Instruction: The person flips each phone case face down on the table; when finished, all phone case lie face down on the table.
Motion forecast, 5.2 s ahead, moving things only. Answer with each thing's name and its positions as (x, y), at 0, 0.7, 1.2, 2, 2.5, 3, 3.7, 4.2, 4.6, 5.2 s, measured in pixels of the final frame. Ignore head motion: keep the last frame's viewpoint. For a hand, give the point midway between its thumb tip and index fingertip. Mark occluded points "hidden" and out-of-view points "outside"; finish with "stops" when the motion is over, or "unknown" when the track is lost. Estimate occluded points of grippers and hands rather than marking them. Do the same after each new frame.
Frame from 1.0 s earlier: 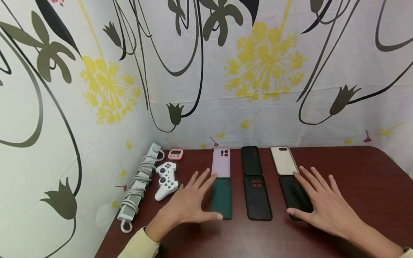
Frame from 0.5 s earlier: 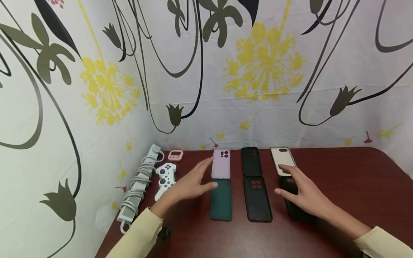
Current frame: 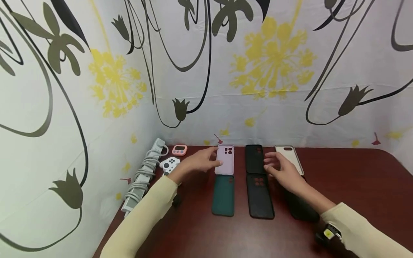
left hand: (224, 155) (219, 153) (221, 156) (220, 156) (220, 154) (221, 149) (224, 147) (229, 146) (229, 152) (227, 153)
right hand: (268, 160) (242, 159) (238, 160) (236, 161) (236, 160) (232, 161) (226, 155) (229, 152) (234, 151) (236, 154)

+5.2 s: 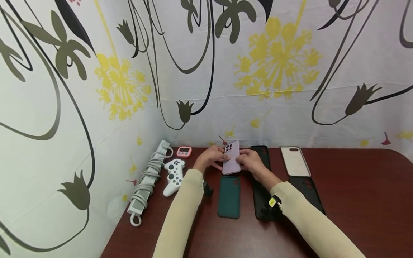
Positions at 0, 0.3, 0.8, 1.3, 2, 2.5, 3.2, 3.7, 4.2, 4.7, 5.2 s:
left hand: (231, 154) (229, 155) (229, 153) (228, 154) (227, 156) (228, 158) (228, 156) (244, 154) (254, 158) stops
right hand: (241, 156) (239, 158) (240, 161) (240, 162) (239, 164) (239, 164) (245, 164) (261, 159) (273, 158) (274, 161) (273, 162)

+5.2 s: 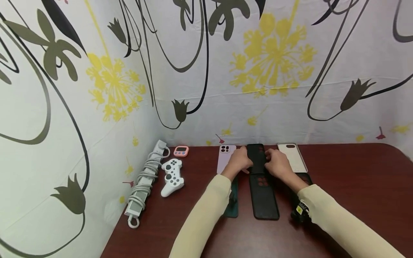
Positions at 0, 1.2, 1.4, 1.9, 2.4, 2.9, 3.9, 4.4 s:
black phone case: (257, 158) (248, 155) (248, 155) (251, 155) (254, 155) stops
right hand: (270, 159) (257, 157) (255, 154) (256, 150) (263, 146) (266, 149) (266, 153) (266, 153)

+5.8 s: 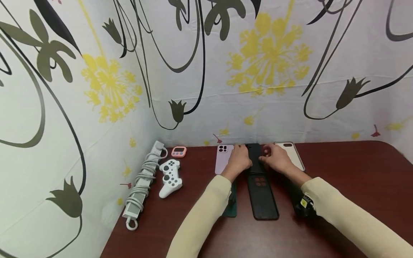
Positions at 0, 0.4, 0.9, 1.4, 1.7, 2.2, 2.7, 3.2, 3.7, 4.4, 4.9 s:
cream phone case: (293, 156) (293, 156) (289, 156) (290, 156) (289, 156) (289, 156) (288, 156) (284, 155) (279, 156) (279, 155) (283, 155)
left hand: (252, 154) (267, 150) (283, 153) (286, 161) (285, 160) (285, 160) (285, 157) (283, 154) (280, 151) (283, 149) (291, 153)
right hand: (266, 152) (285, 147) (302, 148) (301, 152) (300, 153) (300, 152) (298, 151) (292, 153) (287, 150) (284, 147) (286, 147)

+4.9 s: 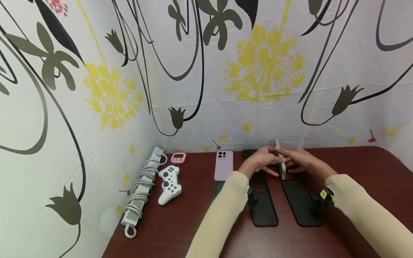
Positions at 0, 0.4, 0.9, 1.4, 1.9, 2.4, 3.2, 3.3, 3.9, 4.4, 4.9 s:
left hand: (289, 158) (289, 158) (291, 159) (286, 160) (283, 158) (280, 159) (277, 159) (278, 159) (292, 196) (297, 207) (300, 200)
right hand: (284, 152) (285, 147) (293, 146) (295, 148) (296, 153) (295, 155) (301, 164) (303, 166) (310, 185) (311, 193) (313, 193)

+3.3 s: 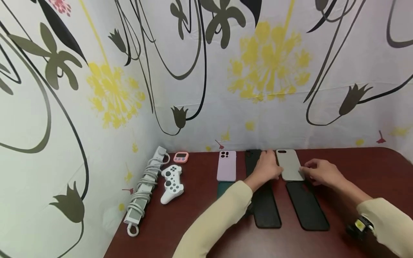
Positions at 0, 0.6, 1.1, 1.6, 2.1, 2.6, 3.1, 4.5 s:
black phone case: (307, 206) (307, 206) (309, 207) (310, 207) (311, 207) (311, 206) (309, 202) (296, 201)
left hand: (282, 160) (296, 198) (301, 209) (304, 202) (307, 199) (308, 197) (312, 196) (297, 192)
right hand: (307, 167) (315, 187) (316, 195) (318, 195) (323, 195) (328, 191) (324, 184) (301, 190)

